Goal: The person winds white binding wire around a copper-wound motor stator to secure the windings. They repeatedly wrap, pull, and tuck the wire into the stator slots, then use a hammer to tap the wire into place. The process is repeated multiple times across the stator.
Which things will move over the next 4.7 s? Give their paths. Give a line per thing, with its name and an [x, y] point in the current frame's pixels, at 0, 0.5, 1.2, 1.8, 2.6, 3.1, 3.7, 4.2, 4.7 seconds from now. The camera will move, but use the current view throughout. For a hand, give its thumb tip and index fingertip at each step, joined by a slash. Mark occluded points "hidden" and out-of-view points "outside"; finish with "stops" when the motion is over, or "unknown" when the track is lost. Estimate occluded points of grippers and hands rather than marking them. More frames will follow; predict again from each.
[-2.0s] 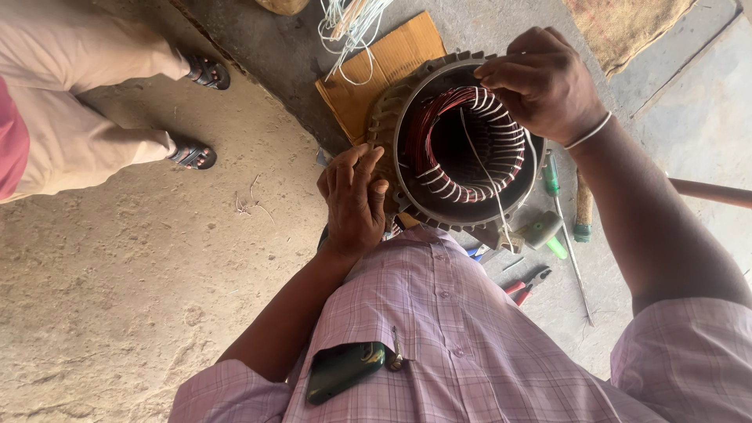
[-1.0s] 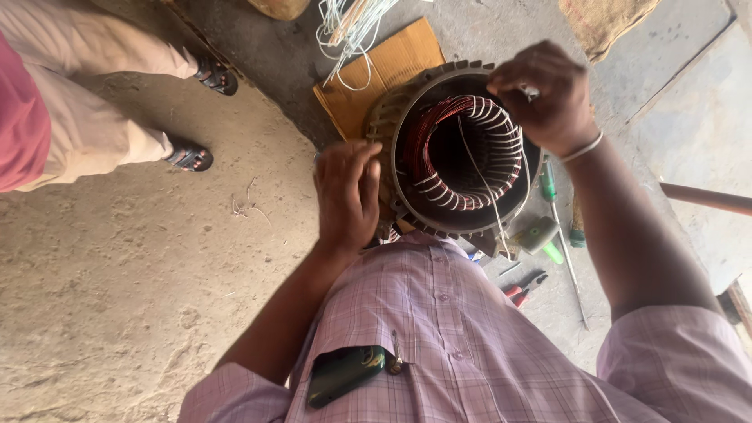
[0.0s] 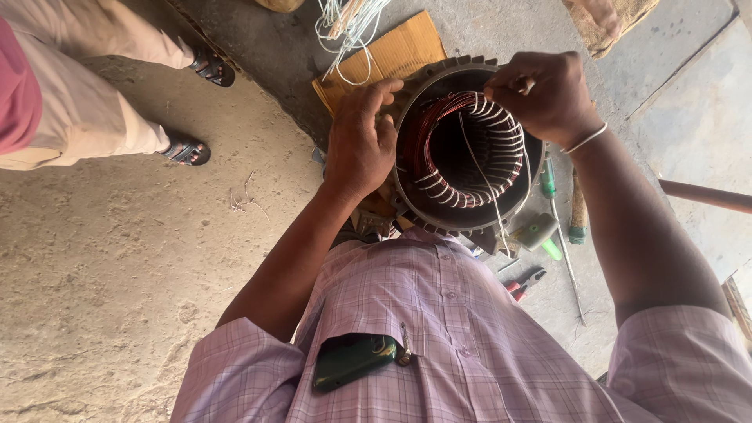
white binding wire: [498, 216] [496, 212] [479, 194] [475, 196] [493, 173] [497, 201] [507, 181] [523, 218] [509, 192]
left hand: [387, 118]/[397, 82] [444, 123]/[456, 74] [424, 114]/[460, 63] [440, 126]/[438, 125] [437, 167]/[427, 168] [498, 215]/[511, 191] [455, 37]/[460, 38] [471, 96]/[490, 84] [481, 224]/[478, 222]
right hand: [487, 87]/[494, 88] [485, 81]/[496, 75] [464, 79]/[475, 77] [467, 76]/[464, 69] [529, 147]/[505, 124] [491, 248]/[489, 222] [638, 359]/[634, 359] [642, 376]/[638, 357] [537, 255]/[530, 247]

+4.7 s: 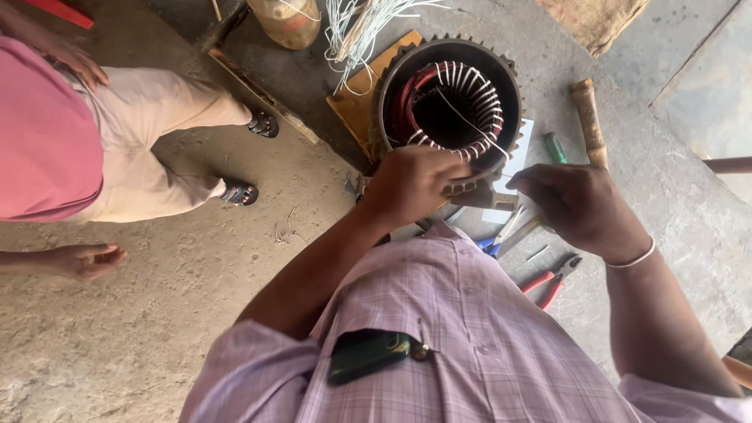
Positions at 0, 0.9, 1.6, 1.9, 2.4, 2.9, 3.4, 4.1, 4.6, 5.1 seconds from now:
white binding wire: [484, 134] [481, 143] [492, 141] [491, 142] [498, 146] [505, 131] [501, 134] [445, 110] [456, 113] [490, 143]
left hand: [465, 170]/[465, 172] [403, 111]/[393, 99] [377, 145]/[369, 123] [378, 145]/[369, 125] [379, 146]/[369, 125] [461, 127]/[459, 129] [453, 112]/[451, 118] [480, 187]/[473, 189] [436, 33]/[436, 30] [418, 67]/[415, 68]
right hand: [521, 188]/[514, 182] [486, 81]/[495, 100] [446, 69]/[459, 69] [444, 71]/[453, 66] [442, 62]/[450, 62] [452, 59]/[444, 65] [442, 53]/[437, 61] [450, 172]/[448, 149] [546, 142]/[527, 139] outside/[704, 347]

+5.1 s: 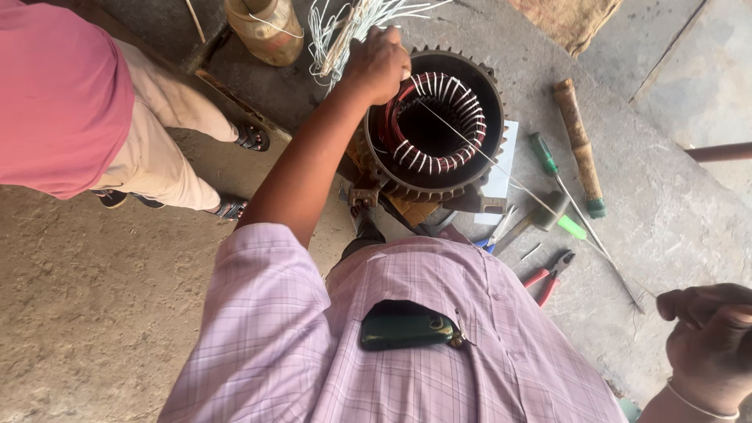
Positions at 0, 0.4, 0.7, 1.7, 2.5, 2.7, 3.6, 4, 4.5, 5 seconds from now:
white binding wire: [476, 148] [514, 170] [457, 131] [441, 129] [462, 135] [458, 135] [438, 99] [435, 100] [431, 102] [430, 113]
left hand: [402, 77]/[399, 78] [466, 119]/[479, 112] [457, 171]/[464, 169] [389, 129]/[373, 119] [382, 146]/[370, 125] [382, 146]/[370, 126] [447, 136]/[444, 138] [442, 119]/[441, 106] [439, 136]/[439, 137] [426, 101]/[445, 75]
right hand: outside/[697, 335] [631, 219]/[608, 205] [487, 179]/[477, 179] [455, 85]/[463, 99] [421, 81]/[432, 82] [419, 79]/[430, 82] [417, 76]/[418, 71] [414, 80]/[414, 71] [440, 77]/[428, 69] [452, 125]/[444, 125]

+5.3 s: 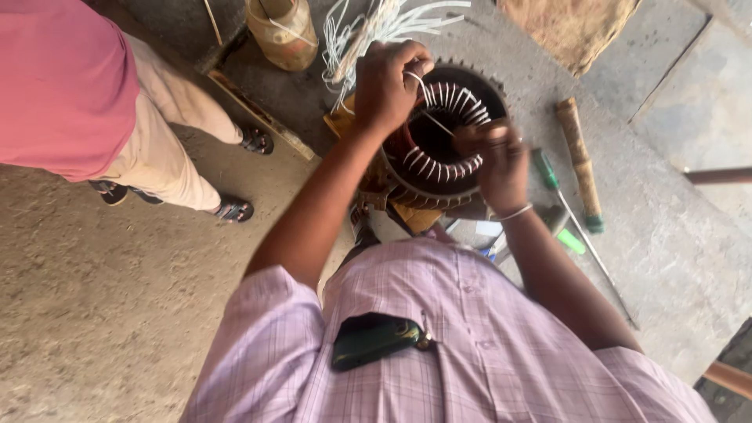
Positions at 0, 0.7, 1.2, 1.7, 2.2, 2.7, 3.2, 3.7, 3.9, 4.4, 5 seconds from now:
white binding wire: [435, 120] [451, 134] [450, 134] [441, 132] [427, 108] [430, 114] [446, 121] [432, 120] [428, 104] [422, 122] [432, 125]
left hand: [425, 66]/[426, 63] [515, 194]/[515, 180] [418, 158]/[413, 161] [413, 118]/[397, 137] [374, 163]/[363, 143] [376, 165]/[369, 150] stops
right hand: [500, 132]/[484, 135] [523, 210]/[508, 203] [478, 160]/[477, 153] [463, 111]/[474, 114] [447, 94]/[455, 98] [426, 102]/[440, 100] [421, 95]/[432, 98] [413, 91]/[422, 95] [423, 75]/[433, 82] [421, 107]/[429, 107] [420, 93]/[425, 98]

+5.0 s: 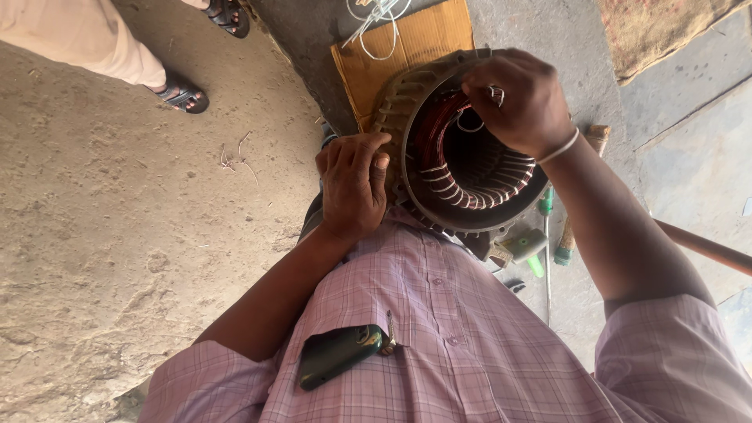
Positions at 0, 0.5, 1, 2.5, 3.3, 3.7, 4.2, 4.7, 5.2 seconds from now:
white binding wire: [468, 126] [479, 106] [475, 95] [484, 129] [461, 118] [464, 121] [465, 116] [465, 130] [466, 146]
left hand: [385, 156]/[386, 135] [474, 149]/[471, 146] [483, 164]/[476, 164] [401, 130]/[396, 102] [409, 145]/[403, 116] [410, 145]/[403, 117] [476, 173]/[474, 172] [470, 133]/[477, 111] [509, 197]/[521, 185]
right hand: [469, 78]/[473, 89] [463, 75]/[467, 69] [481, 100]/[470, 78] [505, 106]/[504, 115] [454, 98]/[464, 96] [466, 77]/[465, 94] [468, 81]/[466, 87] [456, 86]/[447, 77] [477, 88]/[464, 67]

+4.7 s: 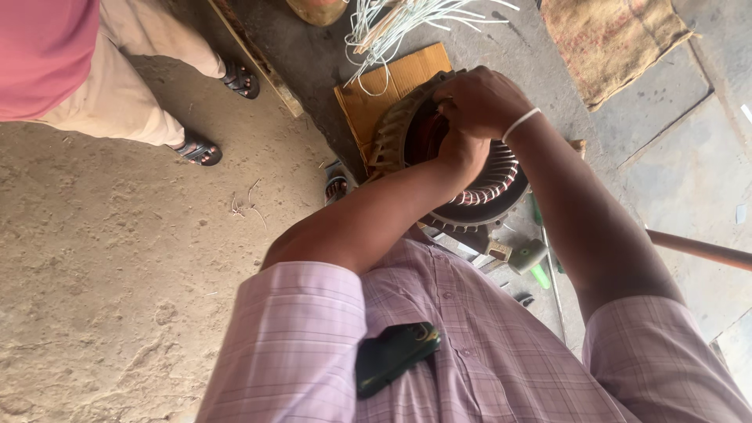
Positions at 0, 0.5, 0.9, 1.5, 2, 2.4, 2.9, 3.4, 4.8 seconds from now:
white binding wire: [453, 138] [454, 149] [440, 152] [421, 156] [405, 160] [405, 160] [405, 160] hidden [400, 153]
blue-handled scissors: hidden hidden [469, 269] [469, 269] [474, 265] [503, 287] [517, 173] hidden [486, 161]
left hand: [460, 152]/[463, 132] [499, 197]/[509, 185] [467, 155]/[479, 146] unknown
right hand: [441, 107]/[433, 101] [458, 101]/[446, 85] [604, 239]/[604, 228] [458, 286]/[457, 291] [436, 265]/[462, 263] [461, 303]/[477, 301] [491, 234]/[511, 229] [433, 130]/[447, 143] [478, 235]/[478, 250]

